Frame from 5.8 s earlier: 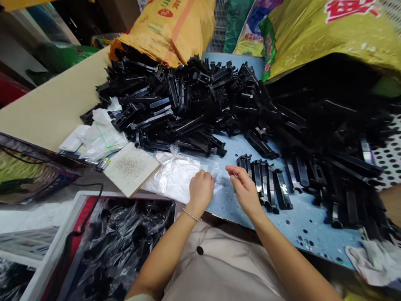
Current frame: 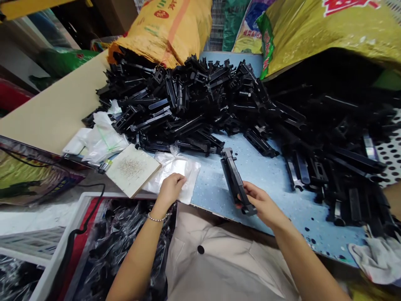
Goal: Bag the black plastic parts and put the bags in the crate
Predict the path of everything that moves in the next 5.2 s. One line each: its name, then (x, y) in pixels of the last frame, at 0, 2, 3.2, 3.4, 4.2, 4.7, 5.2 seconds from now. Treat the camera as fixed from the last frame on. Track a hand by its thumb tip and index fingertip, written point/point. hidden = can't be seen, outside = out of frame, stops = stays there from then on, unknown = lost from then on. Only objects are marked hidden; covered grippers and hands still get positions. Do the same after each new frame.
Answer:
black plastic part: hidden (220, 146) (229, 184) (228, 185) (244, 195) stops
black plastic part: hidden (198, 156) (198, 156) (198, 156) (209, 160) (233, 184) (217, 180)
left hand: (187, 180)/(186, 185) (178, 247)/(169, 252) (234, 173)/(234, 172) (231, 170)/(234, 172) (217, 172)/(218, 168) (241, 179)/(237, 180) (226, 173)/(211, 161)
right hand: (238, 194)/(232, 188) (223, 149)/(224, 144) (240, 209)/(237, 208) (239, 212)/(236, 205) (216, 162)/(215, 168) (243, 161)/(239, 167) (229, 198)/(230, 207)

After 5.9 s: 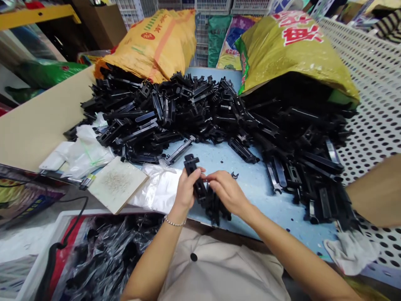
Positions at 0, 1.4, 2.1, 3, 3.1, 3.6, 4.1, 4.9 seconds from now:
black plastic part: (243, 150) (227, 168) (206, 189) hidden hidden hidden hidden hidden
black plastic part: (179, 151) (179, 151) (179, 151) (175, 172) (186, 182) hidden hidden hidden
pair of black plastic parts: hidden hidden hidden hidden hidden (193, 185) (196, 202) (217, 192)
pair of black plastic parts: hidden hidden hidden hidden hidden hidden (225, 193) (227, 172)
pair of black plastic parts: hidden hidden hidden hidden hidden hidden (241, 190) (233, 173)
pair of black plastic parts: hidden hidden hidden hidden hidden hidden (253, 186) (248, 171)
left hand: (200, 169)/(199, 169) (218, 181)/(213, 168) (210, 177)/(212, 177) (186, 172)/(180, 166) (194, 174)/(191, 169) (196, 173)/(193, 166) (206, 186)/(202, 181) (184, 192)/(179, 189)
right hand: (210, 184)/(206, 180) (236, 181)/(232, 172) (210, 223)/(211, 215) (190, 178)/(192, 174) (199, 190)/(198, 187) (207, 194)/(208, 197) (231, 205)/(237, 186) (216, 208)/(212, 198)

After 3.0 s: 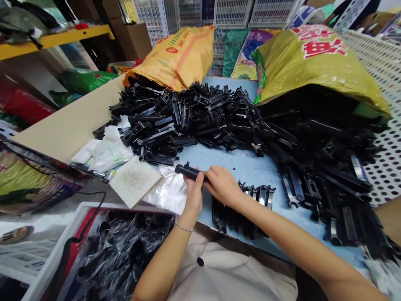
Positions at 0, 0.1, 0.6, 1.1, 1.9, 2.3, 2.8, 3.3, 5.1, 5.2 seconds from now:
black plastic part: (192, 173) (204, 183) hidden hidden hidden hidden hidden hidden hidden hidden
pair of black plastic parts: hidden hidden (206, 188) (207, 207) (230, 198) (210, 183) (204, 173) (200, 171) hidden hidden
clear plastic bag: hidden hidden hidden hidden (184, 185) (184, 190) (182, 190) (184, 195) hidden hidden
pair of black plastic parts: hidden hidden hidden (238, 200) (240, 179) stops
pair of black plastic parts: hidden hidden hidden (257, 196) (251, 178) stops
pair of black plastic parts: hidden hidden hidden (269, 194) (263, 178) stops
left hand: (199, 175)/(194, 169) (208, 178)/(205, 173) (211, 177)/(206, 170) (218, 191)/(213, 187) (196, 195)/(191, 192) (183, 192)/(179, 196) (175, 192)/(179, 191) (187, 194)/(183, 189) unknown
right hand: (203, 182)/(205, 178) (212, 194)/(211, 191) (221, 198)/(220, 202) (243, 213)/(249, 195) (228, 214)/(224, 204) (212, 196)/(207, 195) (204, 185)/(199, 185) (204, 178)/(199, 180) (229, 177)/(217, 176) (226, 177)/(216, 177)

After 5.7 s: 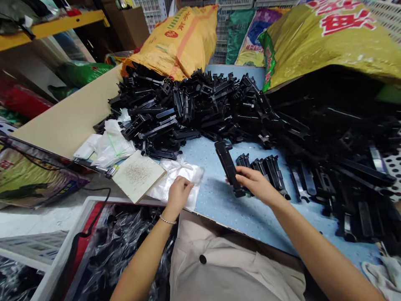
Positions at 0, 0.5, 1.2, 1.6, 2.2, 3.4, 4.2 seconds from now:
pair of black plastic parts: (230, 169) (205, 164) (201, 197) (176, 216) hidden hidden hidden
clear plastic bag: (190, 184) (187, 186) (185, 187) (181, 208) hidden hidden hidden
pair of black plastic parts: (247, 170) (247, 170) (247, 170) (247, 170) (229, 184) (214, 164) (207, 190)
left hand: (193, 186)/(191, 189) (189, 185)/(185, 187) (178, 192)/(182, 170) (176, 225)/(182, 206) (176, 225)/(175, 234) (191, 185)/(188, 191) (185, 194)/(192, 175)
right hand: (233, 176)/(227, 174) (205, 175)/(203, 179) (207, 201)/(201, 211) (205, 205)/(195, 203) (239, 178)/(229, 175) (213, 176)/(208, 179) (206, 199)/(201, 207)

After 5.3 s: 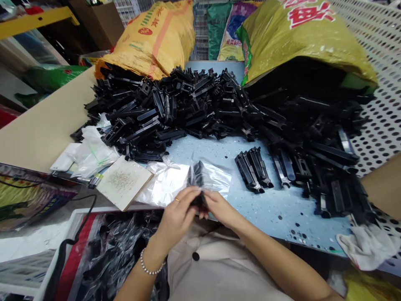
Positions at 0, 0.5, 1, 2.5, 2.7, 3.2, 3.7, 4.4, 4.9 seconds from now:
pair of black plastic parts: (199, 186) (132, 259) hidden hidden hidden hidden hidden hidden hidden
clear plastic bag: (199, 176) (135, 258) hidden hidden hidden hidden hidden hidden hidden
pair of black plastic parts: (248, 171) (248, 171) (248, 171) (248, 171) (248, 171) (248, 171) (245, 166) (231, 170) (186, 223)
clear plastic bag: (219, 178) (218, 173) (213, 190) (215, 188) (217, 195) (211, 185) (224, 178) (224, 182) (179, 212)
left hand: (194, 208)/(201, 190) (131, 253)/(130, 248) (171, 260)/(160, 271) (210, 181)/(205, 183) (213, 185)/(205, 186) (203, 181)/(194, 183) (208, 184)/(211, 171) (228, 188)/(225, 159) (169, 216)/(166, 206)
right hand: (196, 194)/(196, 206) (209, 192)/(208, 194) (205, 181)/(210, 185) (217, 174)/(219, 182) (211, 178)/(213, 182) (220, 177)/(222, 180) (242, 163)/(244, 161) (231, 178)/(230, 174) (241, 163)/(236, 158)

